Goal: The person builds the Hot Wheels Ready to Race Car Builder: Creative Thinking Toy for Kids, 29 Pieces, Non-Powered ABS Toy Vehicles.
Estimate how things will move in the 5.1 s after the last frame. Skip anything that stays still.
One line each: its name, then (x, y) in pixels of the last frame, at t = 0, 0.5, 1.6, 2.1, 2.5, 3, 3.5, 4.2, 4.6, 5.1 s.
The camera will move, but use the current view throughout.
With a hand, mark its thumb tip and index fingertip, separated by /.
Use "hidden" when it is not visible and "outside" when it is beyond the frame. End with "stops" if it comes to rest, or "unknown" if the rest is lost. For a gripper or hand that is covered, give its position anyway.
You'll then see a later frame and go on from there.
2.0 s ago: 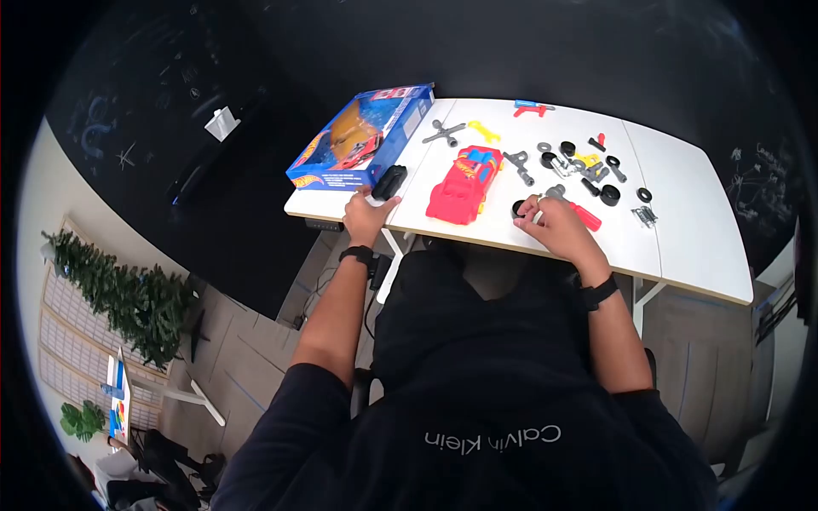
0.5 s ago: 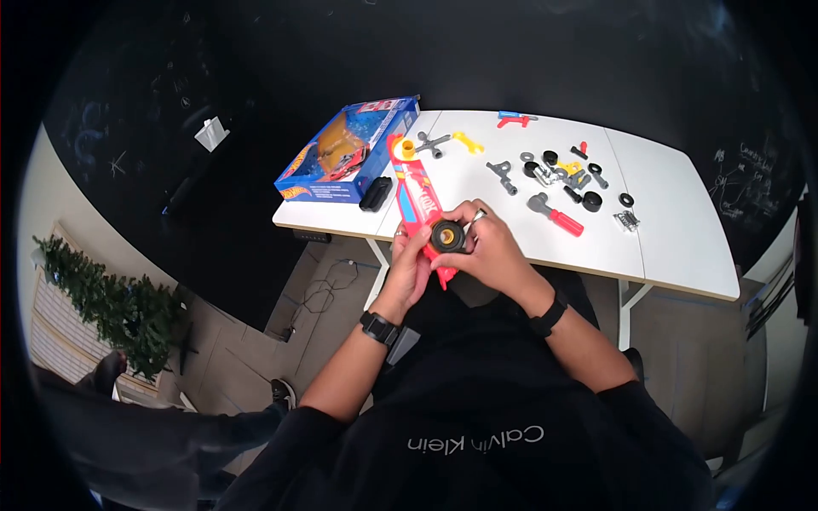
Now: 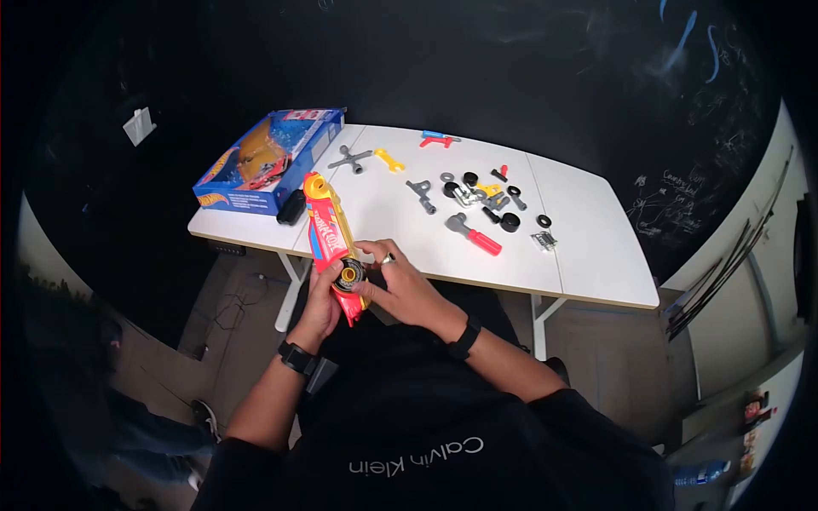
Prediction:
red and yellow toy car body: (334, 245) (326, 244) (332, 250) (334, 248) (336, 247) (337, 248) (339, 253) (348, 254) (342, 252) (334, 250)
black toy wheel: (349, 273) (341, 263) (348, 273) (341, 269) (349, 267) (351, 266) (351, 276) (364, 287) (366, 272) (359, 269)
black plastic washer ring: (514, 190) (514, 190) (514, 190) (514, 190) (514, 190) (514, 190) (514, 190) (512, 178) (431, 190) (353, 264)
left hand: (336, 259)/(342, 244) (324, 253)/(338, 246) (327, 262)/(338, 252) (318, 255)/(344, 252) (320, 255)/(343, 246) (330, 259)/(347, 246) (330, 257)/(353, 249) (346, 268)/(351, 250) (345, 258)/(343, 246) (340, 255)/(334, 245)
right hand: (355, 285)/(361, 242) (535, 211)/(542, 202) (539, 243)/(554, 224) (466, 275)/(484, 254) (433, 322)/(450, 300) (448, 307)/(465, 284) (516, 190)/(520, 184) (513, 180)/(518, 174) (432, 169)/(430, 180) (356, 258)/(362, 255)

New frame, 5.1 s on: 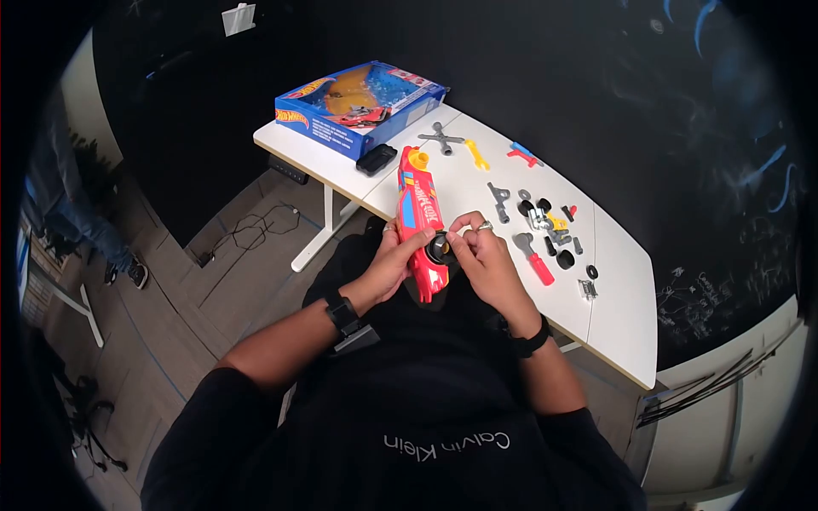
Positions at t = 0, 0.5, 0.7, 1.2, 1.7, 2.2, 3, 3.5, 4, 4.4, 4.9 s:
black plastic washer ring: (441, 241) (441, 246) (444, 249) (457, 250) (464, 252) (450, 241) stops
black plastic bolt: (550, 245) (550, 245) (550, 245) (550, 245) (550, 245) (551, 246) (465, 240) (452, 242) stops
left hand: (430, 227)/(417, 214) (431, 227)/(422, 215) (432, 229)/(426, 214) (436, 245)/(426, 215) (432, 245)/(427, 221) (431, 236)/(420, 213) (433, 233)/(418, 214) (436, 237)/(415, 209) stops
right hand: (449, 237)/(452, 236) (442, 229)/(453, 231) (443, 229)/(452, 236) (465, 235)/(459, 238) (468, 235)/(461, 241) (555, 246)/(566, 237) (474, 249)/(481, 231) (461, 243)/(452, 233) (461, 239)/(467, 229) (467, 246)/(465, 238) (457, 248)/(467, 242)

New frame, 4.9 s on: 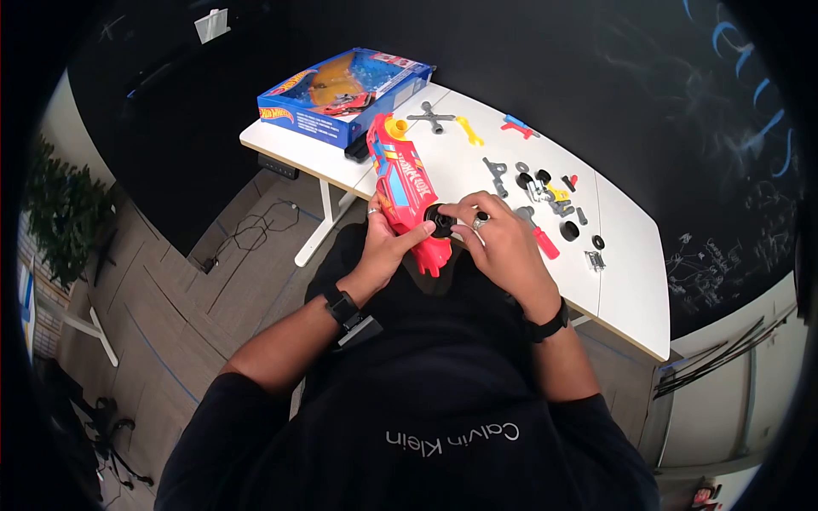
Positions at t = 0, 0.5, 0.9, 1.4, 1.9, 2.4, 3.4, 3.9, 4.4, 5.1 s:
red and yellow toy car body: (408, 192) (406, 190) (406, 187) (407, 187) (409, 186) (399, 181) (413, 191) (406, 202) (409, 211) (415, 219)
black toy wheel: (437, 220) (440, 221) (441, 220) (442, 221) (443, 222) (441, 219) (423, 231) hidden hidden hidden
black toy wheel: (569, 230) (569, 230) (569, 230) (569, 230) (569, 230) (569, 230) (569, 230) (569, 230) (569, 230) (460, 248)
black plastic washer ring: (441, 220) (442, 220) (444, 220) (446, 221) (447, 223) (438, 226) (420, 233) hidden hidden hidden
black plastic bolt: (447, 221) (450, 222) (454, 222) (455, 223) (457, 224) (453, 220) (418, 235) hidden hidden hidden
left hand: (428, 221)/(405, 187) (433, 226)/(397, 178) (434, 225)/(396, 176) (437, 229)/(396, 174) (437, 233)/(394, 173) (439, 232)/(386, 174) (406, 216)/(414, 188) (398, 189)/(395, 175) (396, 190)/(398, 179) (404, 192)/(419, 189)
right hand: (450, 228)/(460, 221) (457, 228)/(447, 215) (456, 229)/(459, 217) (456, 234)/(461, 217) (463, 231)/(461, 218) (461, 227)/(460, 216) (452, 224)/(448, 214) (422, 266)/(449, 210) (576, 213)/(587, 208) (457, 270)/(461, 229)

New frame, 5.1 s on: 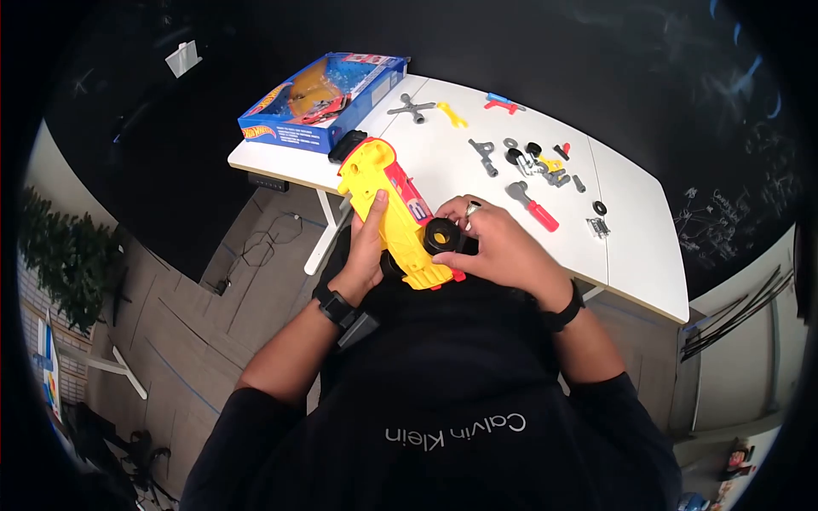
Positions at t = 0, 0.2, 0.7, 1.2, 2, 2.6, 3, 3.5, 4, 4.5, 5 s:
red and yellow toy car body: (399, 213) (393, 210) (407, 192) (399, 192) (407, 193) (390, 183) (388, 184) (397, 188) (390, 184) (393, 183) (409, 182)
black toy wheel: (442, 236) (433, 234) (434, 218) (409, 200) (431, 223) (431, 224) (424, 222) (418, 220) (415, 212) (422, 216) (437, 236)
black plastic washer ring: (599, 208) (599, 208) (599, 208) (599, 208) (452, 225) (436, 223) (442, 225) (423, 219) (419, 211) (426, 214) (442, 231)
black plastic bolt: (561, 152) (561, 152) (561, 152) (561, 152) (561, 152) (561, 152) (561, 152) (561, 152) (561, 152) (561, 152) (547, 137)
left hand: (382, 188)/(399, 182) (375, 188)/(394, 182) (401, 203)/(411, 196) (391, 207)/(403, 194) (424, 233)/(409, 198) (422, 231)/(399, 190) (416, 233)/(399, 193) (403, 234)/(395, 191) (401, 224)/(390, 189) (407, 225)/(392, 192) (426, 240)/(404, 186)
right hand: (443, 259)/(441, 217) (437, 254)/(443, 214) (430, 245)/(448, 199) (595, 185)/(602, 171) (462, 244)/(447, 204) (440, 238)/(444, 209) (432, 243)/(449, 212) (494, 180)/(503, 180) (579, 183)/(587, 179) (574, 166)/(584, 162) (556, 150)/(559, 144)

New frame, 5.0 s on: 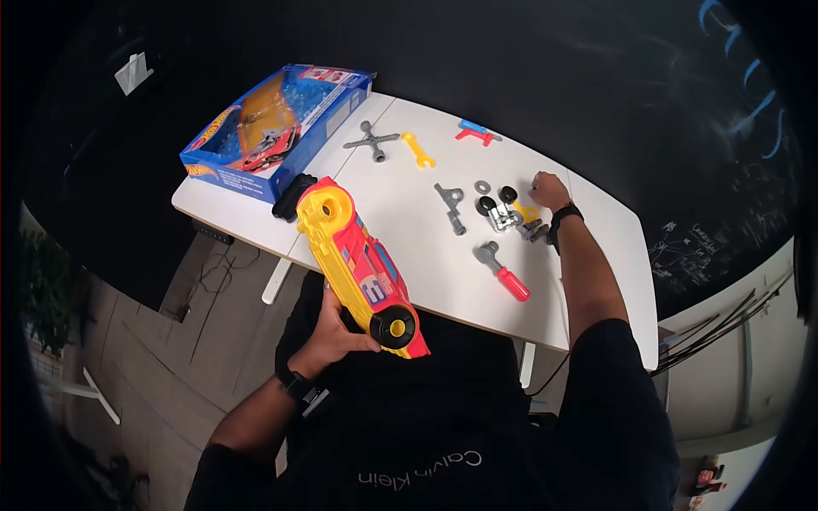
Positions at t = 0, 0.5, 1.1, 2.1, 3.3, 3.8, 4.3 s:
red and yellow toy car body: (359, 264) (350, 266) (347, 267) (367, 267) (347, 273) (317, 280) (324, 277)
black toy wheel: (392, 326) (384, 312) (384, 309) (403, 311) (388, 324) (373, 321) (376, 320)
black plastic washer ring: (397, 327) (387, 317) (384, 317) (408, 322) (392, 338) (387, 337) (381, 336)
black plastic bolt: (528, 196) (503, 185) (387, 328) (417, 335) (399, 345) (394, 340) (389, 336)
left hand: (379, 343)/(355, 262) (369, 328)/(347, 267) (372, 322)/(350, 263) (392, 329)/(370, 264) (379, 343)/(352, 273) (374, 342)/(327, 281) (374, 343)/(334, 279)
right hand: (531, 190)/(535, 183) (522, 177)/(515, 165) (402, 327)/(384, 316) (426, 342)/(433, 321) (400, 359)/(406, 336) (390, 343)/(390, 328) (396, 336)/(410, 329)

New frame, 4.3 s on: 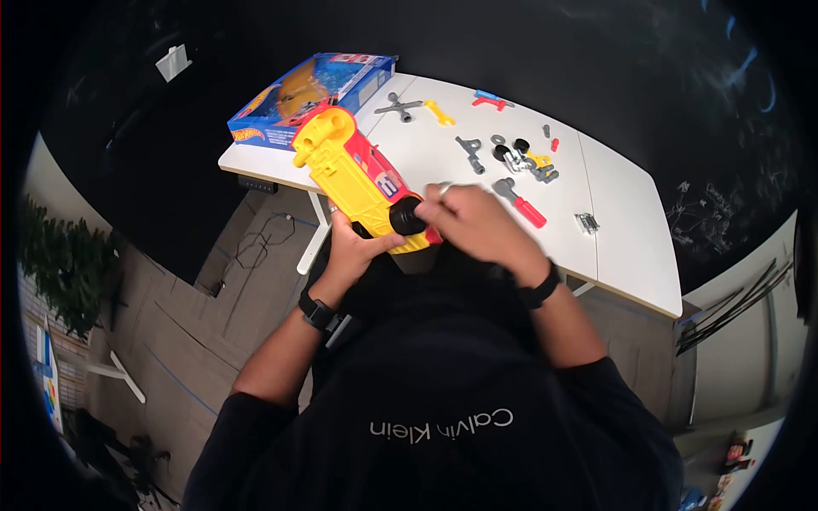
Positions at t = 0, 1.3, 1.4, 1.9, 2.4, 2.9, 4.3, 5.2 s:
red and yellow toy car body: (362, 178) (390, 216) (395, 222) (394, 245) (396, 251) stops
black toy wheel: (405, 216) (416, 258) (421, 268) (415, 296) (422, 297) stops
black toy wheel: (501, 152) (376, 140) (366, 157) (373, 195) (376, 205) stops
black plastic washer ring: (409, 216) (417, 258) (423, 268) (417, 297) (423, 298) stops
black plastic bolt: (415, 216) (419, 259) (426, 269) (420, 299) (424, 300) stops
gray plastic bolt: (547, 130) (547, 130) (547, 130) (547, 130) (547, 130) (547, 130) (547, 130) (557, 167)
gray plastic washer ring: hidden hidden hidden (514, 159) (523, 158) (528, 158) (378, 201) (381, 203)
left hand: (403, 232)/(370, 186) (391, 219)/(396, 193) (398, 226)/(399, 196) (369, 208)/(385, 193) (363, 207)/(360, 189) (373, 214)/(362, 189) (383, 219)/(360, 185) (371, 213)/(360, 191)
right hand: (421, 209)/(434, 214) (389, 155)/(392, 121) (382, 169)/(378, 139) (380, 215)/(390, 194) (470, 160)/(467, 156) (529, 168)/(526, 155) (372, 207)/(406, 198) (569, 173)/(563, 157)

